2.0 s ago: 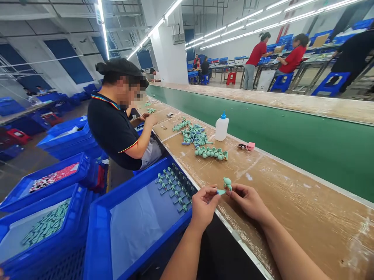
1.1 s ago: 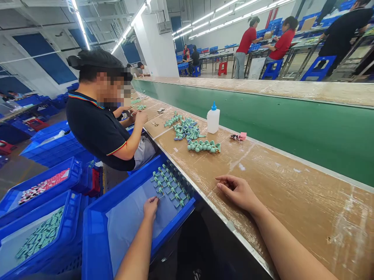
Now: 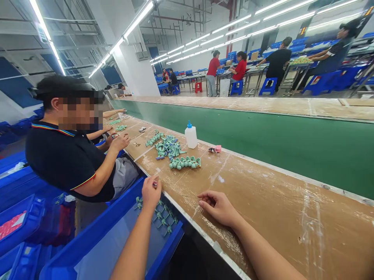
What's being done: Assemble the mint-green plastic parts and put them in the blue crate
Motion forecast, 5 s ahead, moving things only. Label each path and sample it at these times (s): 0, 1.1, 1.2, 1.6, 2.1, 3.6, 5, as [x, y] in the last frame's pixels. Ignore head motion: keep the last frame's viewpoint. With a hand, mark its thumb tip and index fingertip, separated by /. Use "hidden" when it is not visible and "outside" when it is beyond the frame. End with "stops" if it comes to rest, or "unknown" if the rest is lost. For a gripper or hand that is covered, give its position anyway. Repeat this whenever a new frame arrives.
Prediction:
mint-green plastic toy part: [174, 163] [194, 198] [197, 199] [199, 198] [141, 210] [149, 230] hidden
left hand: [158, 181]/[158, 177] [195, 204]/[195, 194] [199, 206]/[197, 196] [194, 212]/[194, 204] [140, 219]/[139, 220] [135, 225]/[132, 229] [171, 182]/[170, 179]

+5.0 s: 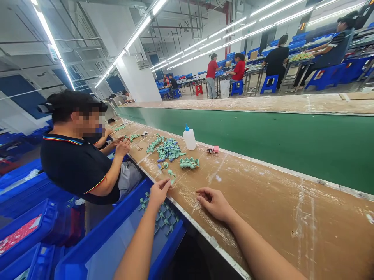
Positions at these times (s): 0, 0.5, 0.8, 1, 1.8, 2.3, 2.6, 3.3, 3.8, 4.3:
mint-green plastic toy part: [171, 175] [187, 212] [179, 215] [146, 229] [158, 237] [155, 237] [155, 237] hidden hidden hidden
mint-green plastic toy part: [164, 166] [164, 166] [164, 166] [164, 166] [164, 166] [164, 166] [164, 166] [167, 166] [149, 227] [164, 245]
left hand: [171, 182]/[170, 180] [190, 216]/[190, 206] [180, 221]/[179, 212] [153, 234]/[152, 230] [159, 243]/[157, 242] [149, 238]/[149, 242] [151, 194]/[153, 193] [164, 169]/[162, 170] [148, 237]/[147, 236] [163, 252]/[160, 253]
right hand: [197, 198]/[195, 194] [191, 209]/[191, 208] [188, 216]/[188, 211] [191, 210]/[191, 200] [191, 209]/[191, 203] [191, 208]/[191, 203] [191, 206]/[190, 203] [191, 204]/[191, 202] [191, 207]/[193, 203] [191, 207]/[195, 202]

